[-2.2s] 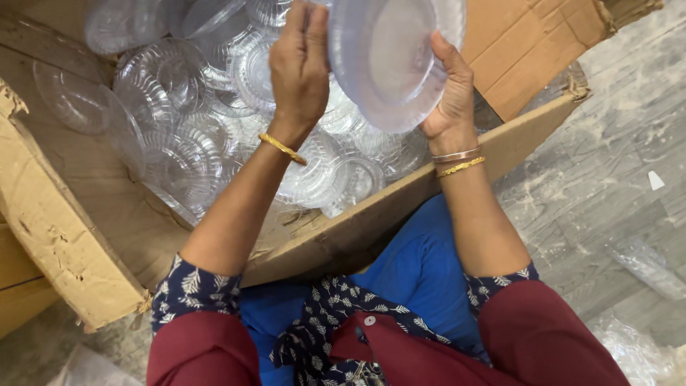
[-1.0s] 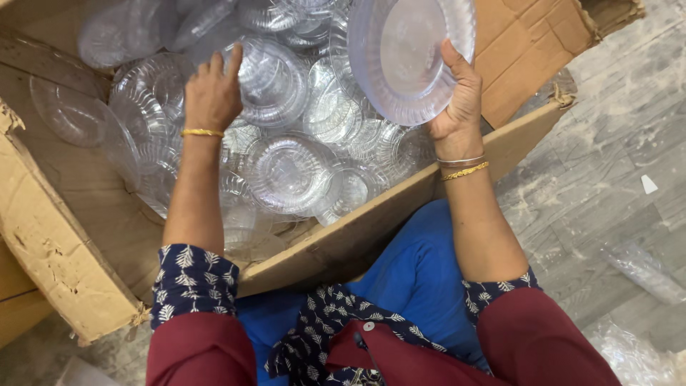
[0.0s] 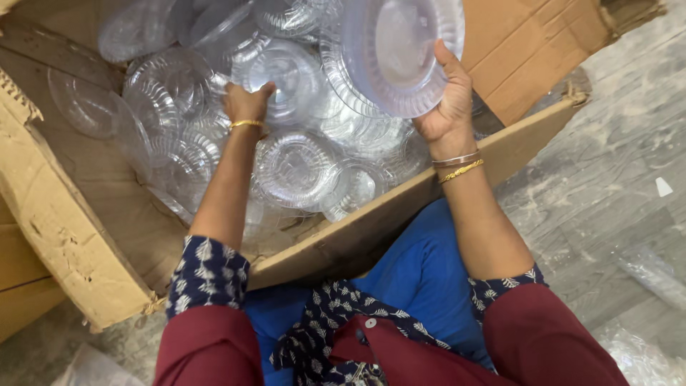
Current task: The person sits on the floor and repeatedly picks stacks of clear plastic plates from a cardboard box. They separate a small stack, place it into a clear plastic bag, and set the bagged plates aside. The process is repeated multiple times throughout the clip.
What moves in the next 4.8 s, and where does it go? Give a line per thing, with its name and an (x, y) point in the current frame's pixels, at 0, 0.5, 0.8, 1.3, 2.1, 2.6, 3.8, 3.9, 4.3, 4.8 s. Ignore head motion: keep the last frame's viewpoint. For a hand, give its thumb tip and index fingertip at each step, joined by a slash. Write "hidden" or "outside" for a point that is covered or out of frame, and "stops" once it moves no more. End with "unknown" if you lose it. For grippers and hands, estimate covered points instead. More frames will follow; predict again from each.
stack of clear plastic plates: (403, 45) (406, 44) (409, 41) (408, 43) (372, 70) outside outside outside stops
clear plastic plate: (279, 83) (284, 77) (286, 77) (291, 74) hidden hidden hidden hidden hidden hidden
left hand: (275, 80)/(232, 78) (265, 76)/(268, 37) (263, 80)/(279, 39) (264, 71)/(266, 56) (347, 116)/(284, 23) outside outside outside outside outside
right hand: (441, 42)/(415, 33) (445, 46)/(425, 38) (448, 44)/(428, 35) (445, 47)/(433, 36) (428, 72)/(420, 32) (258, 370)/(213, 355) outside outside outside/(185, 383) outside/(192, 374)

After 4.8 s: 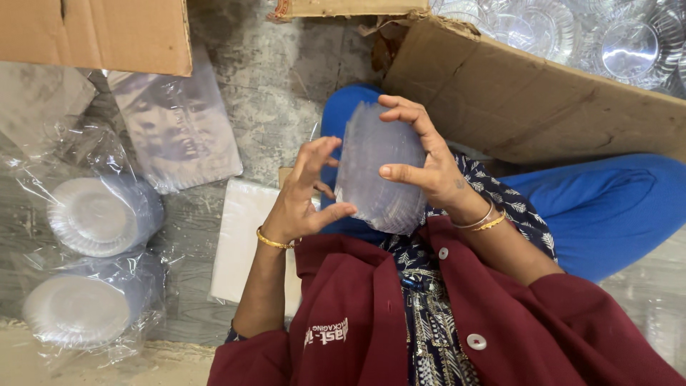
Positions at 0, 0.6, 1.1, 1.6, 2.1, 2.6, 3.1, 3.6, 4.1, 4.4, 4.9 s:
left hand: (355, 211)/(335, 140) (364, 217)/(332, 157) (372, 220)/(350, 165) (365, 218)/(353, 165) (368, 221)/(359, 164) (368, 221)/(359, 163) (355, 201)/(355, 162) (374, 220)/(346, 162) (372, 223)/(346, 162) (369, 222)/(345, 162) (346, 190)/(346, 154)
right hand: (381, 176)/(383, 121) (376, 174)/(373, 118) (383, 172)/(376, 116) (378, 173)/(369, 116) (376, 174)/(365, 118) (375, 174)/(365, 118) (376, 173)/(369, 110) (368, 174)/(373, 98) (373, 174)/(374, 102) (376, 172)/(379, 106) (381, 173)/(381, 115)

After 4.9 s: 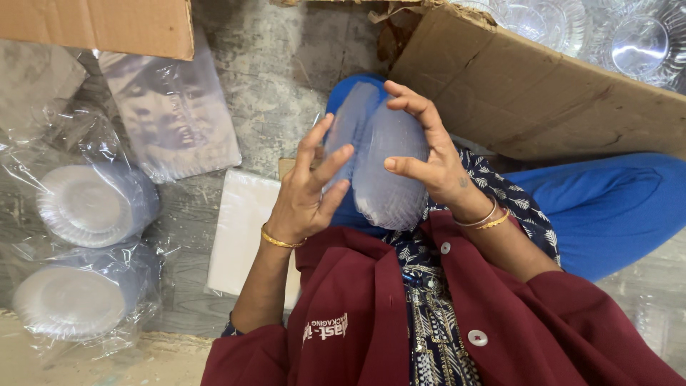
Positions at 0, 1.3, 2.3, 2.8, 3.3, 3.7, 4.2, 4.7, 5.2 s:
stack of clear plastic plates: (377, 157) (339, 140) (445, 148) (578, 201) (525, 170) (366, 146) (368, 145) (379, 160) (378, 161)
clear plastic plate: hidden hidden (449, 165) (629, 338) (627, 300) (626, 272) stops
left hand: (351, 184)/(353, 147) (324, 166)/(323, 134) (436, 147)/(427, 143) (566, 178)/(579, 172) (496, 155)/(520, 148) (341, 181)/(362, 151) (395, 197)/(371, 148) (373, 213)/(339, 128) (364, 215)/(331, 129)
right hand: (388, 167)/(391, 107) (395, 169)/(398, 163) (496, 191)/(490, 190) outside/(649, 306) outside/(668, 232) (463, 55)/(413, 82) (397, 130)/(400, 85) (372, 162)/(371, 103) (374, 168)/(373, 105)

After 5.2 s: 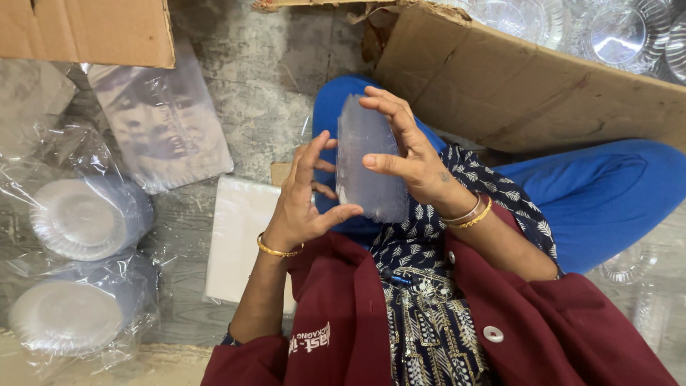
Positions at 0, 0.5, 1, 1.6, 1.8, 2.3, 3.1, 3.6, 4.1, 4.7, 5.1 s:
left hand: (361, 213)/(323, 131) (360, 214)/(321, 131) (360, 213)/(321, 129) (346, 208)/(316, 137) (347, 208)/(318, 137) (348, 208)/(325, 143) (347, 206)/(327, 144) (339, 197)/(340, 165) (349, 203)/(337, 155) (343, 199)/(328, 152) (369, 220)/(331, 163)
right hand: (367, 167)/(363, 104) (376, 165)/(366, 107) (380, 165)/(365, 113) (375, 167)/(361, 114) (375, 166)/(361, 113) (377, 166)/(363, 116) (381, 162)/(366, 115) (384, 157)/(374, 111) (387, 154)/(375, 108) (383, 155)/(371, 108) (364, 166)/(356, 113)

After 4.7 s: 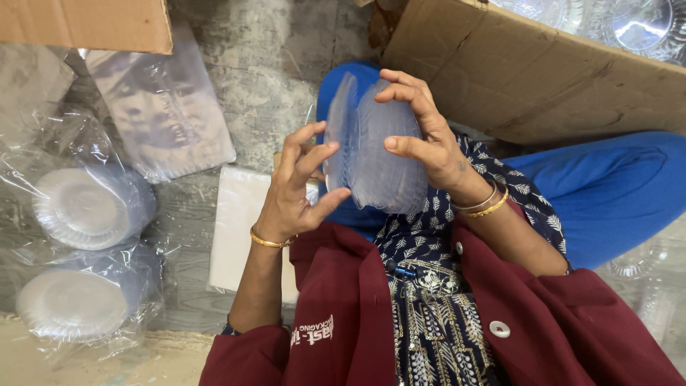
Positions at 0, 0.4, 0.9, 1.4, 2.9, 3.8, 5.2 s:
left hand: (349, 193)/(335, 144) (375, 215)/(338, 156) (371, 209)/(334, 154) (372, 209)/(336, 155) (386, 213)/(352, 154) (378, 210)/(345, 152) (387, 214)/(356, 154)
right hand: (391, 148)/(380, 101) (371, 160)/(364, 105) (379, 156)/(370, 95) (380, 157)/(371, 97) (378, 157)/(372, 99) (389, 155)/(377, 96) (388, 146)/(380, 99)

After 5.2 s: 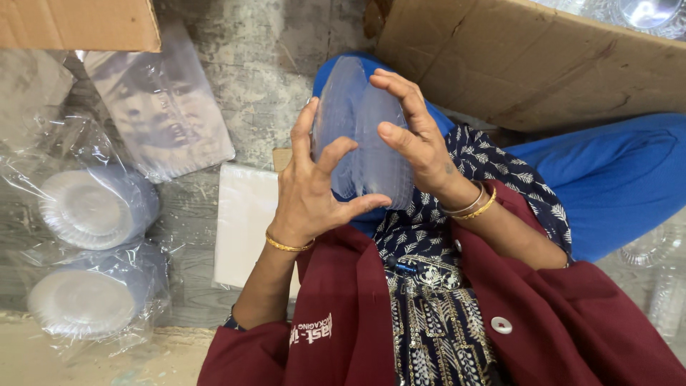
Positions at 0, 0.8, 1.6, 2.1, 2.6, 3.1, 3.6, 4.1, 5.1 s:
stack of clear plastic plates: (362, 133) (361, 133) (363, 134) (359, 135) (360, 136) (357, 135) (346, 132) (312, 135) (377, 158)
clear plastic plate: hidden hidden hidden hidden hidden (392, 143) (415, 186) (455, 132) outside
left hand: (385, 201)/(351, 141) (388, 202)/(350, 141) (360, 186)/(357, 135) (399, 213)/(367, 146) (397, 211)/(365, 145) (389, 200)/(362, 144) (367, 173)/(345, 139) (294, 152)/(238, 112) (361, 169)/(334, 134)
right hand: (383, 132)/(375, 83) (384, 131)/(374, 84) (387, 131)/(377, 88) (383, 125)/(368, 85) (389, 120)/(370, 85) (396, 117)/(373, 81) (441, 94)/(413, 130) outside (394, 147)/(401, 131)

